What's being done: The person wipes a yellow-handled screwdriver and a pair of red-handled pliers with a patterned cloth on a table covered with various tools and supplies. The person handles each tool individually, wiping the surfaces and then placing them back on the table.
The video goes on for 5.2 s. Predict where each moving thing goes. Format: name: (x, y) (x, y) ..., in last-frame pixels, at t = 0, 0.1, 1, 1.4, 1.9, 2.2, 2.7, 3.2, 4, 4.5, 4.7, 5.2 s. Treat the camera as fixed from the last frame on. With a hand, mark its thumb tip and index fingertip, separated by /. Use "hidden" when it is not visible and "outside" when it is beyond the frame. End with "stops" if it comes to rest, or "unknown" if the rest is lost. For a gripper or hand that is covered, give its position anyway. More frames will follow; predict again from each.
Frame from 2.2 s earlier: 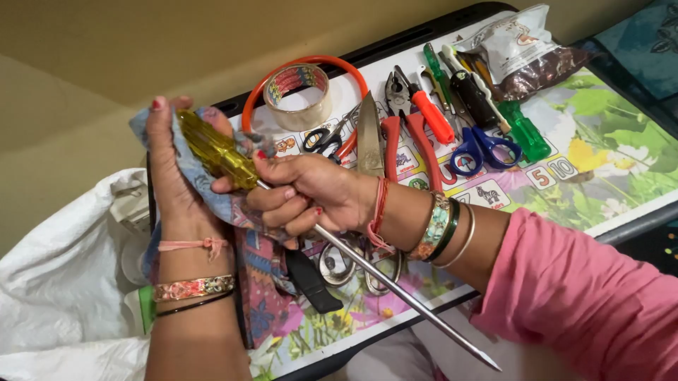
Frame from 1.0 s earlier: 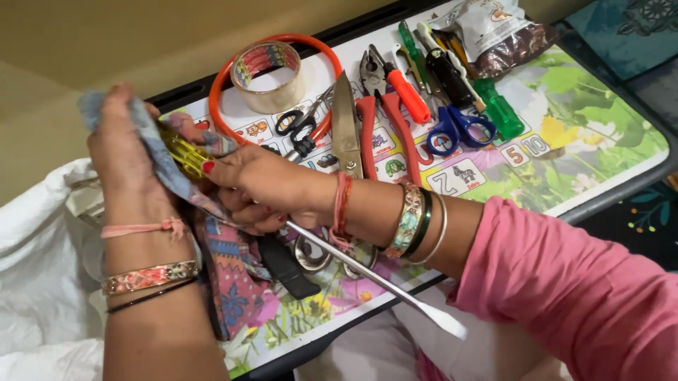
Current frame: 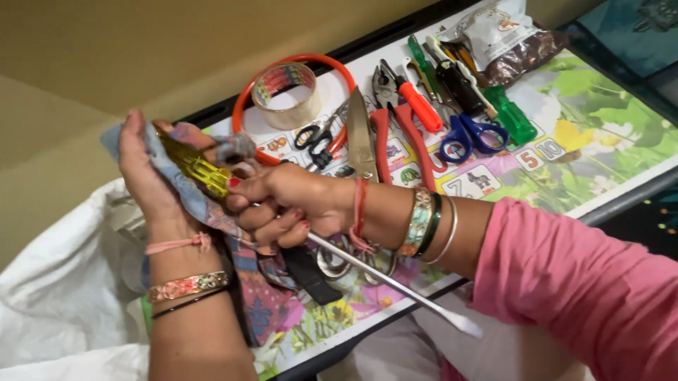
yellow-handled screwdriver: (316, 239) (318, 236) (323, 252) (321, 242) (323, 245) (325, 250) (313, 243) (325, 248) (332, 241) (331, 245) (317, 229) (322, 222)
patterned cloth: (217, 219) (212, 221) (229, 232) (244, 229) (246, 227) (229, 230) (241, 236) (248, 242) (245, 236) (220, 227) (221, 225) (244, 236)
left hand: (130, 120)/(160, 134) (114, 120)/(149, 138) (156, 117)/(172, 134) (164, 115)/(187, 126) (206, 117)/(195, 115) (163, 115)/(187, 135) (184, 121)/(194, 125) (206, 144)/(159, 132) (176, 133)/(158, 123) (129, 129)/(147, 141) (111, 140)/(169, 150) (186, 137)/(204, 139)
right hand: (233, 193)/(247, 203) (234, 194)/(246, 200) (243, 199)/(255, 220) (247, 190)/(253, 206) (248, 188)/(260, 201) (242, 197)/(253, 213) (250, 183)/(251, 214) (243, 192)/(253, 214) (243, 187)/(253, 210) (232, 207)/(246, 224) (229, 181)/(245, 206) (247, 165)/(258, 191)

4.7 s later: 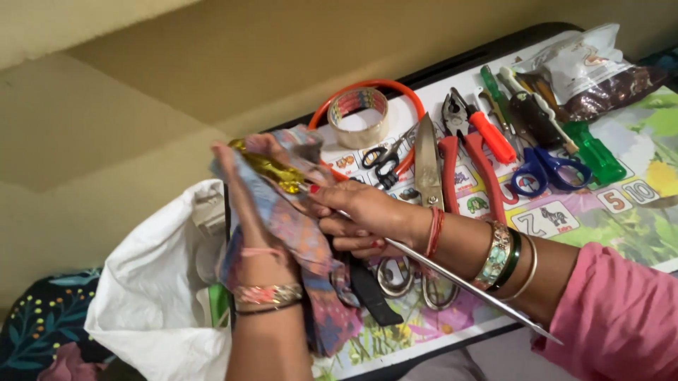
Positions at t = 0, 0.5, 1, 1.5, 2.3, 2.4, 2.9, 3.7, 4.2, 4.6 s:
yellow-handled screwdriver: (393, 242) (392, 237) (401, 265) (376, 213) (379, 252) (381, 253) (378, 268) (378, 264) (387, 251) (380, 256)
patterned cloth: (297, 231) (315, 243) (333, 241) (328, 241) (326, 244) (326, 244) (321, 245) (320, 233) (306, 224) (305, 236)
left hand: (218, 148)/(261, 160) (276, 149)/(288, 151) (289, 156)/(289, 141) (273, 147)/(294, 139) (296, 149)/(317, 156) (297, 152)/(311, 154) (291, 152)/(301, 161) (303, 159)/(278, 146) (293, 168)/(306, 162) (287, 166)/(301, 168)
right hand: (315, 190)/(328, 214) (326, 177)/(335, 201) (328, 189)/(337, 203) (334, 167)/(351, 197) (329, 174)/(329, 196) (329, 172)/(331, 193) (313, 183)/(317, 210) (334, 203)/(329, 216) (330, 167)/(340, 195) (326, 187)/(328, 211)

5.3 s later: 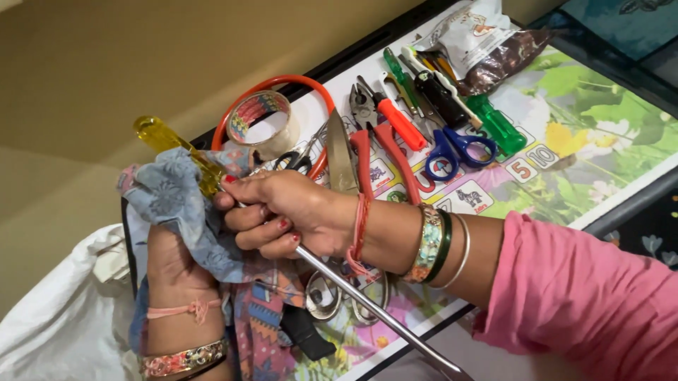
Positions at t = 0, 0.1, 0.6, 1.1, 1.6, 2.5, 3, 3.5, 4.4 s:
patterned cloth: (220, 257) (225, 259) (221, 257) (226, 254) (223, 251) (241, 243) (231, 262) (226, 266) (235, 257)
left hand: (181, 179)/(204, 175) (186, 176)/(209, 178) (203, 182)/(214, 178) (195, 177)/(212, 178) (188, 170)/(196, 163) (209, 171)/(214, 170) (189, 178)/(210, 179) (174, 181)/(194, 175) (175, 181)/(192, 179)
right hand: (230, 184)/(231, 203) (231, 186)/(235, 204) (226, 184)/(231, 201) (227, 189)/(239, 223) (241, 178)/(231, 207) (237, 189)/(254, 211) (230, 188)/(233, 219) (230, 182)/(241, 211) (230, 186)/(232, 223)

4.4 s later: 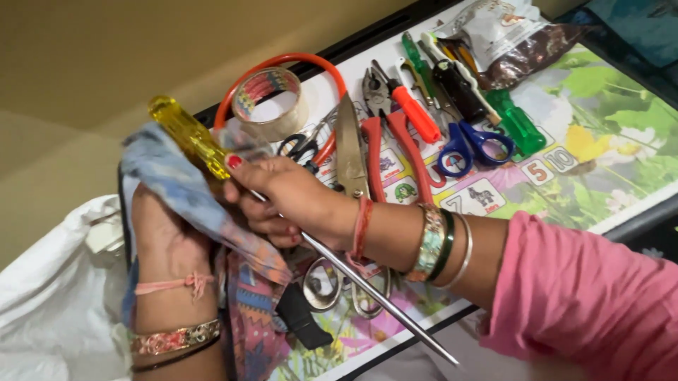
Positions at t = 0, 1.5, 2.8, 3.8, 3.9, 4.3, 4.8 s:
yellow-handled screwdriver: (308, 238) (320, 261) (314, 262) (292, 264) (305, 251) (309, 231) (317, 238)
patterned cloth: (235, 235) (207, 238) (203, 247) (206, 250) (203, 241) (238, 235) (218, 233)
left hand: (175, 154)/(193, 152) (136, 146)/(145, 155) (101, 152)/(140, 144) (91, 149)/(132, 143) (118, 142)/(148, 134) (177, 149)/(183, 135) (107, 156)/(125, 141)
right hand: (233, 161)/(234, 200) (229, 206)/(237, 240) (219, 197)/(238, 227) (210, 207)/(229, 234) (218, 192)/(235, 219) (234, 157)/(241, 198) (224, 183)/(246, 215)

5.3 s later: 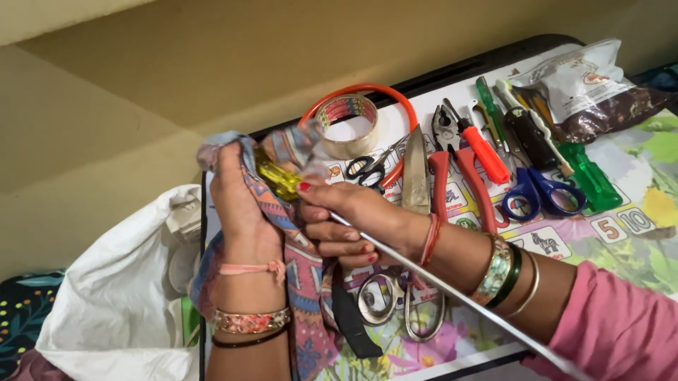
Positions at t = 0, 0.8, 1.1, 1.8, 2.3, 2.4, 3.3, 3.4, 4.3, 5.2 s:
yellow-handled screwdriver: (403, 259) (365, 242) (377, 212) (301, 189) (245, 160) (233, 159) (197, 165) (202, 164) (206, 134) (221, 132)
patterned cloth: (295, 238) (303, 232) (324, 241) (307, 237) (265, 234) (259, 237) (298, 246) (301, 244) (302, 240) (308, 247)
left hand: (234, 144)/(250, 146) (290, 148)/(303, 144) (321, 171)/(334, 161) (292, 191)/(313, 155) (186, 162)/(216, 146) (193, 157)/(221, 143) (251, 156)/(253, 147) (272, 155)/(271, 144) (291, 147)/(286, 147) (304, 160)/(296, 161)
right hand: (304, 187)/(327, 216) (322, 159)/(330, 193) (380, 118)/(368, 155) (372, 113)/(349, 137) (386, 92)/(358, 115) (376, 104)/(354, 119) (317, 185)/(309, 150) (320, 179)/(319, 149) (323, 178)/(325, 154) (319, 184)/(328, 174)

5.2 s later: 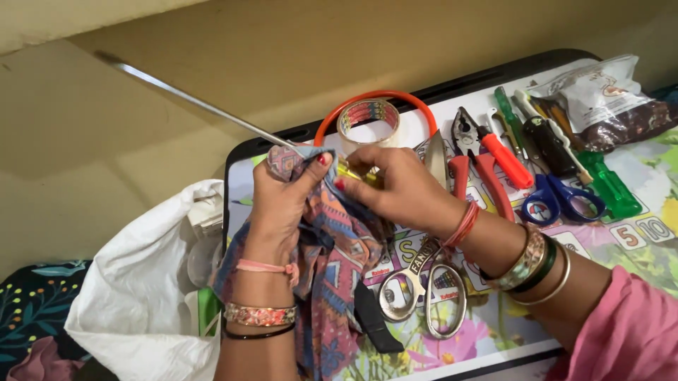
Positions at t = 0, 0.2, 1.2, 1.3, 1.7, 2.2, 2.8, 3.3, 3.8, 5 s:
yellow-handled screwdriver: (252, 128) (253, 141) (251, 141) (253, 139) (255, 145) (262, 147) (248, 138) (274, 160) (255, 149) (329, 153)
patterned cloth: (326, 241) (324, 239) (327, 237) (326, 235) (322, 240) (319, 241) (319, 239) (270, 234) (335, 249) (241, 274)
left hand: (327, 158)/(318, 159) (320, 149)/(313, 156) (314, 146)/(306, 160) (314, 148)/(306, 160) (305, 146)/(297, 167) (308, 152)/(303, 163) (288, 132)/(292, 162) (184, 134)/(188, 140) (306, 149)/(306, 157) (118, 205)/(134, 212)
right hand: (341, 180)/(348, 173) (338, 179)/(354, 154) (351, 168)/(348, 144) (357, 170)/(349, 147) (354, 173)/(346, 152) (347, 174)/(343, 152) (332, 173)/(345, 163) (322, 188)/(336, 171) (339, 180)/(353, 162) (403, 160)/(409, 137)

